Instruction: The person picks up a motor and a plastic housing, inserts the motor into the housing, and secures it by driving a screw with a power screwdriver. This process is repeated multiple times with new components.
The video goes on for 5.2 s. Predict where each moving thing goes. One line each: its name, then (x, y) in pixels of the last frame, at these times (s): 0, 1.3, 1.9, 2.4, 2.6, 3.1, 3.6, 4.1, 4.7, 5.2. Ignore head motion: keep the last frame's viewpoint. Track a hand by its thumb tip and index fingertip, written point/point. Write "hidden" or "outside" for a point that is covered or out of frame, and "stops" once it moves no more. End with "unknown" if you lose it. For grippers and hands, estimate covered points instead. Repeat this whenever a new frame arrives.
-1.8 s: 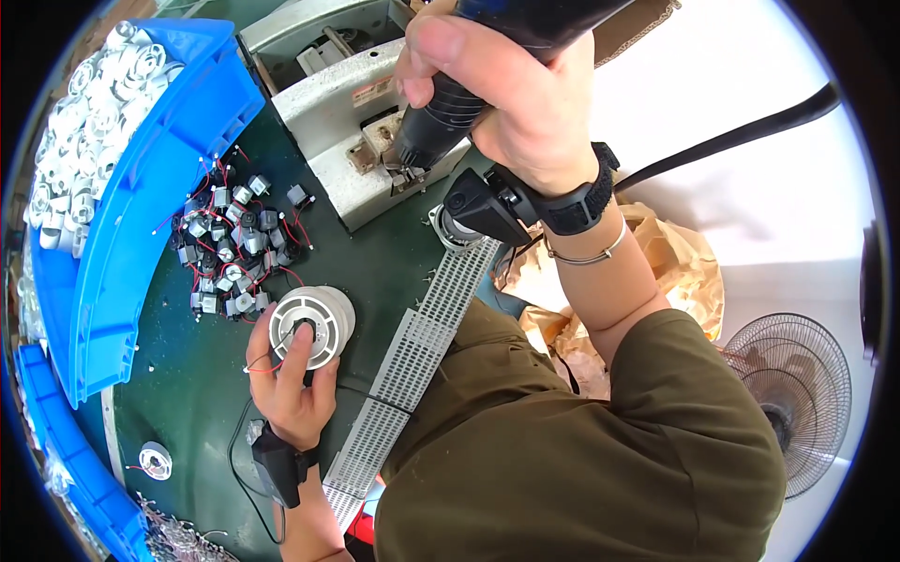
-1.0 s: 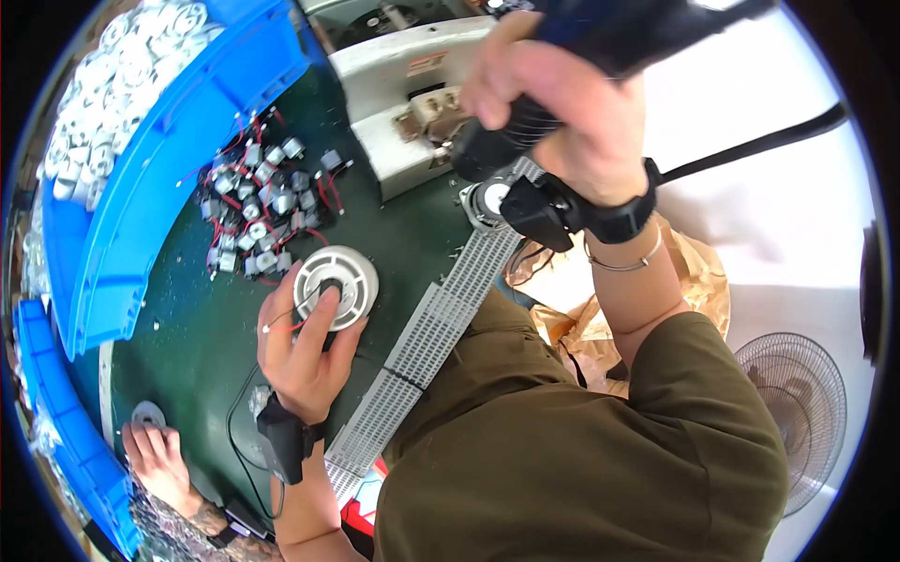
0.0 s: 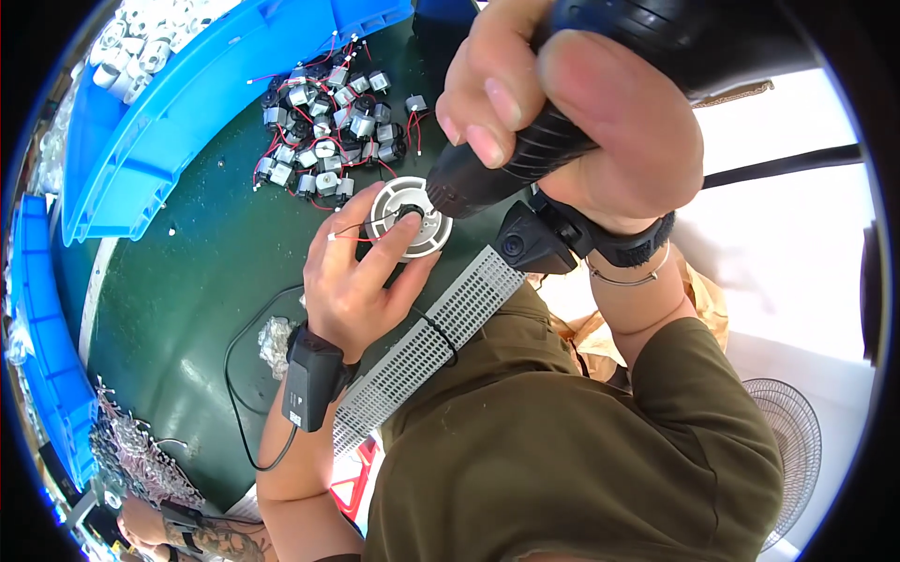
black power screwdriver: (612, 81) outside hidden hidden hidden hidden hidden hidden hidden outside
white round housing with motor: (409, 218) (160, 250) (129, 333) stops
white round plastic housing: hidden hidden hidden (153, 75) (138, 86) (208, 249) (405, 219) stops
small motor with red wire: hidden hidden hidden hidden hidden (403, 142) (438, 165) (422, 201) (406, 213) (403, 217)
left hand: (421, 252)/(413, 221) (190, 263)/(168, 253) (98, 107)/(89, 94) (203, 54)/(210, 28) (185, 38)/(180, 7) (260, 271)/(215, 170) (422, 255)/(376, 163) (430, 256)/(382, 163) (417, 265)/(382, 207) (399, 255)/(401, 217)
right hand: (437, 53)/outside outside (374, 151)/(378, 149) (361, 161)/(353, 151) (366, 145)/(367, 138) (407, 172)/(382, 124) (460, 183)/(443, 136) (428, 227)/(426, 188) (403, 84)/outside unknown

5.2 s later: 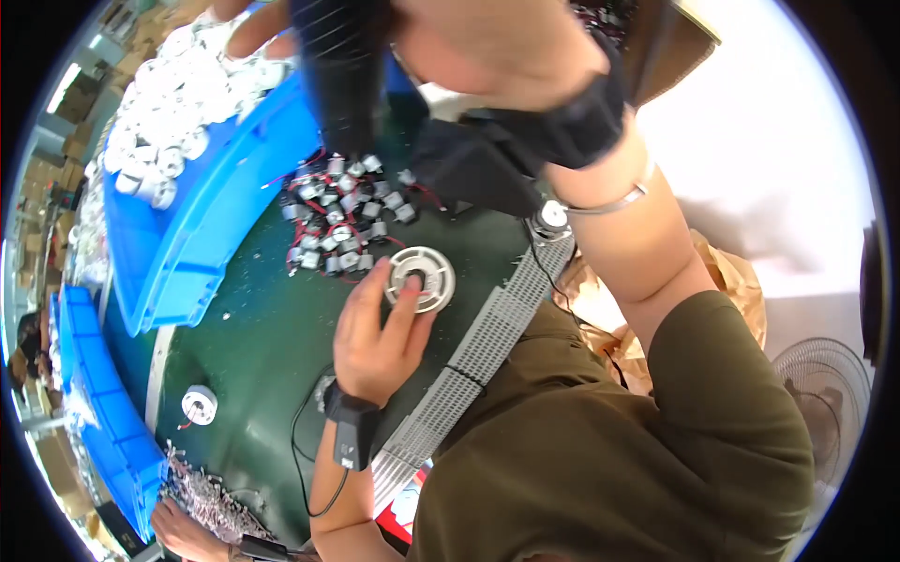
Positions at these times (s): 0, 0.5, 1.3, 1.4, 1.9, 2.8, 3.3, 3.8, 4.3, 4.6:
black power screwdriver: (342, 56) (576, 86) (608, 116) (562, 135) (565, 108) (581, 111) (450, 67) (137, 100) stops
white round plastic housing: (419, 280) (412, 283) (419, 277) (418, 279) (420, 279) (421, 278) (188, 372) (179, 408) (179, 408) hidden
small motor with red wire: (416, 278) (409, 284) (417, 277) (415, 278) (419, 278) (420, 277) (286, 347) (179, 408) (179, 408) hidden
small motor with red wire: hidden hidden hidden hidden hidden hidden hidden (341, 256) (341, 259) (388, 229)
left hand: (422, 309)/(414, 279) (420, 315)/(411, 283) (432, 304)/(417, 276) (433, 302)/(417, 277) (440, 299)/(421, 279) (446, 298)/(425, 277) (199, 361)/(187, 357) (344, 262)/(335, 248) (323, 281)/(302, 262) (158, 169)/(150, 160)
right hand: outside (557, 54)/outside (556, 155)/(547, 51) (506, 169)/(481, 59) (440, 204)/(391, 103) (406, 253)/(364, 147) (360, 64)/(393, 37) (385, 71)/outside (352, 253)/(336, 229) (407, 226)/(384, 198)

